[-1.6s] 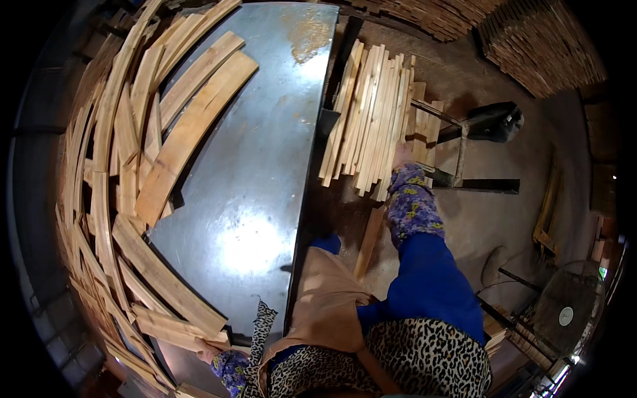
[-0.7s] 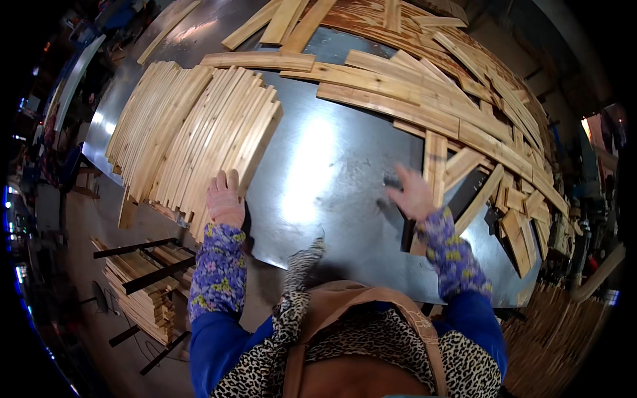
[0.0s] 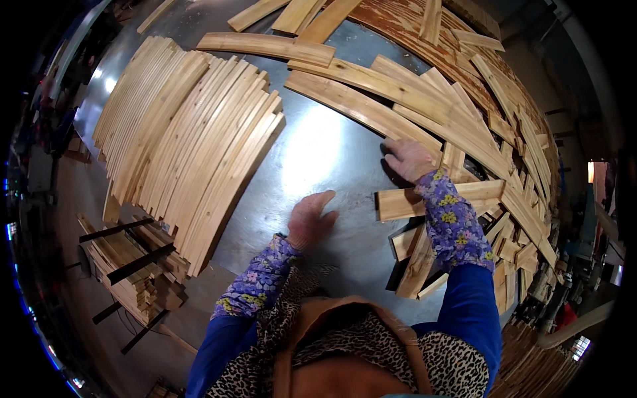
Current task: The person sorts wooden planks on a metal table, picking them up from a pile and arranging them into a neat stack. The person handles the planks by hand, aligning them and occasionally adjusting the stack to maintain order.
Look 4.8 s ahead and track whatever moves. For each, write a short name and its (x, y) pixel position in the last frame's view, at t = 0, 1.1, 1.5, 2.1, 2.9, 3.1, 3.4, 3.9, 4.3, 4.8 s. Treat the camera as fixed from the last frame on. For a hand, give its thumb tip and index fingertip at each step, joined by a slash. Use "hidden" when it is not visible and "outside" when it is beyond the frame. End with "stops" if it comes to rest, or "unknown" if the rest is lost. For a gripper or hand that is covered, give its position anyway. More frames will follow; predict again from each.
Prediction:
light wooden plank: (363, 111) (256, 166) (263, 163) (263, 163) hidden hidden hidden hidden hidden hidden
light wooden plank: (373, 85) (341, 69) (367, 170) (270, 181) (268, 181) (268, 181) (268, 181) (268, 181) hidden hidden
light wooden plank: hidden hidden (338, 110) (266, 164) (263, 169) (263, 169) (263, 169) (263, 169) hidden hidden
tan wooden plank: (267, 45) (267, 45) (267, 45) (273, 48) (280, 51) (323, 113) (313, 183) (291, 173) (298, 146) (298, 146)
light wooden plank: (438, 199) (438, 199) (438, 199) (438, 199) (438, 199) (438, 199) (337, 288) (367, 209) (279, 161) hidden
light wooden plank: hidden hidden hidden hidden hidden hidden hidden (459, 156) (459, 156) (383, 107)
left hand: (330, 213)/(327, 195) (226, 231)/(204, 209) (232, 224)/(210, 201) (228, 226)/(222, 211) (283, 229)/(281, 217) (298, 200)/(304, 187) (298, 219)/(286, 208) (260, 231)/(252, 211) (254, 239)/(249, 210) (381, 201)/(379, 180)
right hand: (392, 157)/(394, 144) (368, 100)/(371, 72) (363, 165)/(364, 166) (231, 239)/(247, 231) (337, 89)/(340, 81) (343, 178)/(347, 178) (331, 296)/(336, 270) (354, 229)/(360, 226) (358, 176)/(365, 153) (401, 147)/(404, 133)

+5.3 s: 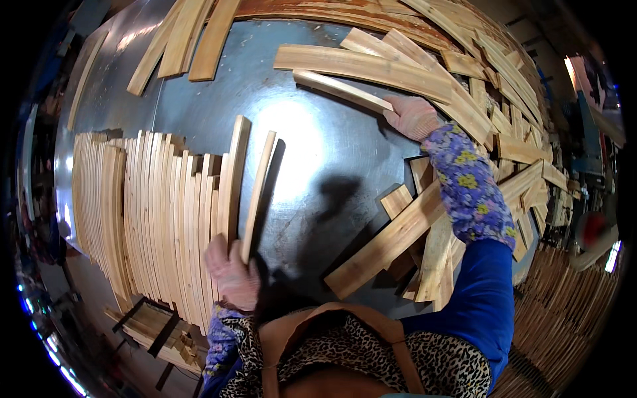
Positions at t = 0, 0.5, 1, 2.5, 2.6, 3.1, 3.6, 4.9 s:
light wooden plank: (259, 194) (241, 204) (236, 193) hidden hidden hidden hidden hidden
light wooden plank: (348, 92) (330, 50) (248, 193) (247, 195) (247, 195) (247, 195) (247, 195) hidden
knotty wooden plank: hidden hidden hidden (432, 71) (427, 69) (410, 39) (363, 116) (250, 205)
long wooden plank: (390, 242) (390, 242) (390, 242) (390, 242) (390, 242) (390, 242) (390, 242) (446, 236)
left hand: (251, 260)/(234, 237) (244, 262)/(228, 241) (251, 260)/(220, 242) (249, 264)/(224, 246) (250, 267)/(227, 248) (252, 268)/(225, 243) (255, 255)/(233, 234) (246, 253)/(223, 224)
right hand: (382, 116)/(384, 101) (370, 90)/(374, 80) (283, 171)/(276, 163) (315, 24)/(330, 23) (378, 51)/(388, 45) (432, 60)/(436, 54) (409, 52)/(399, 54) (421, 274)/(445, 250)

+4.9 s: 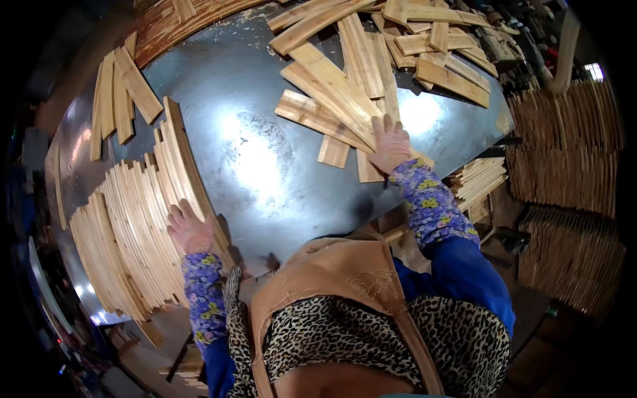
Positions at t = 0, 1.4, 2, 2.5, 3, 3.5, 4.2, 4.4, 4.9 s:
long wooden plank: (348, 99) (211, 177) hidden hidden hidden hidden hidden hidden hidden
knotty wooden plank: (323, 119) (326, 111) (238, 139) (219, 192) (219, 192) (219, 192) hidden hidden hidden
wide wooden plank: hidden hidden (316, 33) (275, 71) (270, 99) (265, 125) (208, 174) (208, 174) hidden
reddish wooden plank: hidden hidden hidden (256, 16) (247, 26) (294, 91) (241, 159) (232, 160) (226, 172)
reddish wooden plank: hidden hidden hidden (236, 26) (236, 26) (236, 26) (223, 89) (192, 98) (206, 152)
left hand: (208, 216)/(180, 199) (231, 233)/(210, 217) (262, 204)/(251, 203) (286, 145)/(277, 141) (298, 127)/(289, 132) (279, 141)/(280, 146) (250, 211)/(238, 204) (248, 208)/(238, 203) (226, 234)/(224, 232)
right hand: (367, 154)/(372, 118) (341, 162)/(340, 133) (284, 102)/(282, 84) (293, 76)/(305, 70) (302, 31)/(294, 14) (310, 122)/(304, 115) (250, 116)/(262, 93) (223, 116)/(239, 102) (268, 191)/(264, 170)

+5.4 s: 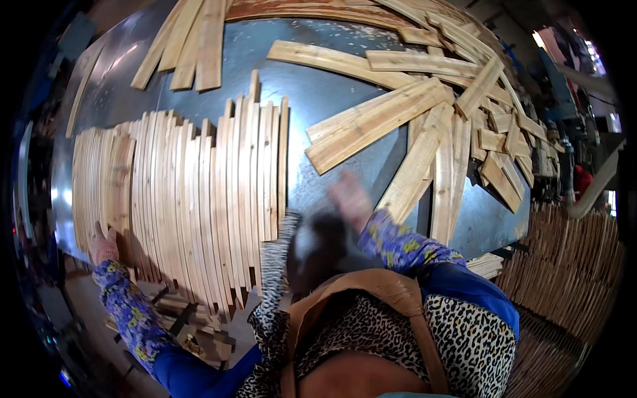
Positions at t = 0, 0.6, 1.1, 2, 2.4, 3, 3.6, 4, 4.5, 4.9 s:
light wooden plank: (380, 127) (376, 121) (307, 169) (278, 172) hidden hidden hidden hidden hidden hidden
light wooden plank: (366, 109) (377, 131) (324, 162) (285, 169) (285, 169) (285, 169) hidden hidden hidden hidden
wide yellowish wooden plank: (338, 63) (338, 63) (338, 63) (325, 106) (239, 21) (212, 32) (212, 32) (212, 32) hidden hidden
knotty wooden plank: hidden hidden hidden (390, 76) (390, 76) (390, 82) (390, 120) (291, 184) (293, 189) hidden
yellowish wooden plank: hidden hidden (418, 145) (418, 145) (418, 145) (418, 145) (418, 145) (373, 185) (306, 200) (299, 203)
light wooden plank: hidden hidden hidden hidden hidden hidden hidden (404, 153) (404, 153) (391, 139)
left hand: (106, 244)/(94, 237) (341, 184)/(338, 164) (301, 252)/(281, 229) (296, 248)/(275, 222) (296, 247)/(276, 222) (294, 250)/(274, 226) (299, 237)/(272, 219) (299, 244)/(276, 218) (301, 238)/(276, 220) (366, 197)/(355, 185)
right hand: (330, 185)/(335, 181) (379, 144)/(369, 145) (319, 182)/(320, 172) (344, 144)/(333, 142) (249, 58)/(261, 45) (366, 98)/(362, 69) (434, 27)/(405, 20) (344, 215)/(350, 187) (318, 221)/(319, 209) (390, 171)/(392, 153)

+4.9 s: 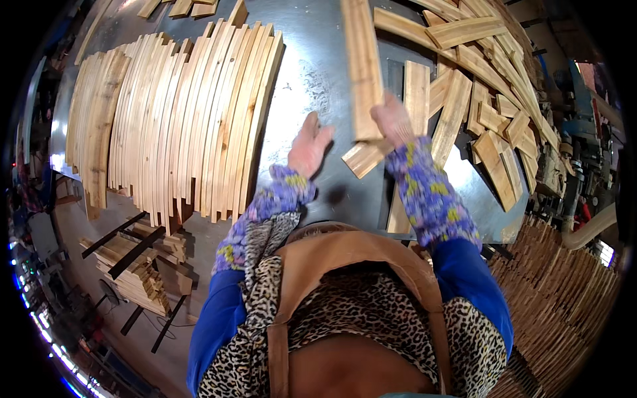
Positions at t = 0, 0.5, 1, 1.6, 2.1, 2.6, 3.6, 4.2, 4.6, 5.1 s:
light wooden plank: (362, 65) (311, 92) (271, 100) hidden hidden hidden hidden hidden hidden hidden
long wooden plank: (413, 134) (401, 136) (283, 103) (281, 116) (281, 116) hidden hidden hidden hidden hidden
light wooden plank: (398, 127) (398, 127) (398, 127) (406, 127) (322, 125) (301, 97) hidden hidden hidden hidden
light wooden plank: (451, 117) (451, 117) (451, 117) (475, 177) (408, 118) (377, 99) hidden hidden hidden hidden
wide yellowish wooden plank: hidden hidden hidden (467, 90) (467, 90) (458, 109) (328, 59) outside outside outside
light wooden plank: hidden hidden hidden hidden hidden hidden (365, 59) (303, 87) stops
tan wooden plank: hidden hidden hidden hidden hidden (440, 33) (440, 33) (376, 2) (364, 53) (358, 72)
left hand: (331, 129)/(327, 118) (299, 153)/(284, 144) (283, 171)/(269, 149) (360, 174)/(362, 144) (290, 212)/(286, 193) (323, 186)/(319, 155) (320, 124)/(317, 106) outside (374, 77)/(375, 79) (355, 98)/(356, 95)
right hand: (369, 114)/(380, 99) (404, 159)/(410, 138) (339, 148)/(347, 129) (460, 210)/(448, 194) (370, 145)/(363, 137) (460, 113)/(454, 118) (369, 134)/(378, 112) (395, 39)/(403, 16) (397, 66)/(403, 57) (450, 51)/(478, 43)

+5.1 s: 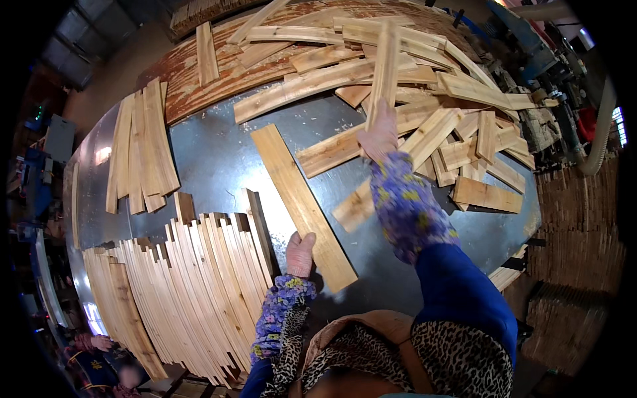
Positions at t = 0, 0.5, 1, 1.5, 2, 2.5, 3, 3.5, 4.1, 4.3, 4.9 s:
tan wooden plank: (304, 207) (310, 205) (303, 211) (305, 255) (294, 275) hidden hidden hidden hidden hidden hidden
light wooden plank: (384, 80) (296, 205) (287, 205) (297, 258) (287, 278) hidden hidden hidden hidden hidden hidden
wide yellowish wooden plank: (307, 87) (307, 87) (275, 61) (360, 150) (317, 255) (289, 270) (277, 231) (277, 231) (277, 231) (277, 231) hidden
wide wooden plank: hidden hidden hidden (393, 44) (333, 124) (248, 176) (172, 130) stops
light wooden plank: hidden hidden hidden hidden hidden (423, 217) (423, 217) (438, 170) (357, 237) (302, 276) (269, 247)
light wooden plank: hidden hidden hidden hidden hidden hidden (431, 203) (437, 204) (399, 210) (308, 252) (309, 324)
pale wooden plank: hidden hidden hidden hidden hidden hidden hidden hidden (441, 173) (441, 173) (415, 161)
left hand: (311, 235)/(313, 229) (323, 242)/(316, 237) (319, 258)/(312, 249) (315, 317)/(298, 302) (351, 315)/(315, 293) (268, 284)/(246, 253) (236, 164)/(215, 148) (388, 226)/(371, 202) (323, 311)/(315, 306) (321, 339)/(309, 328) (276, 290)/(267, 266)
right hand: (364, 132)/(383, 100) (334, 185)/(324, 168) (338, 74)/(339, 58) (372, 75)/(356, 70) (325, 202)/(327, 204) (288, 292)/(303, 257) (326, 286)/(324, 283) (417, 225)/(405, 231) (378, 265)/(388, 242) (320, 298)/(327, 266) (396, 215)/(416, 192)

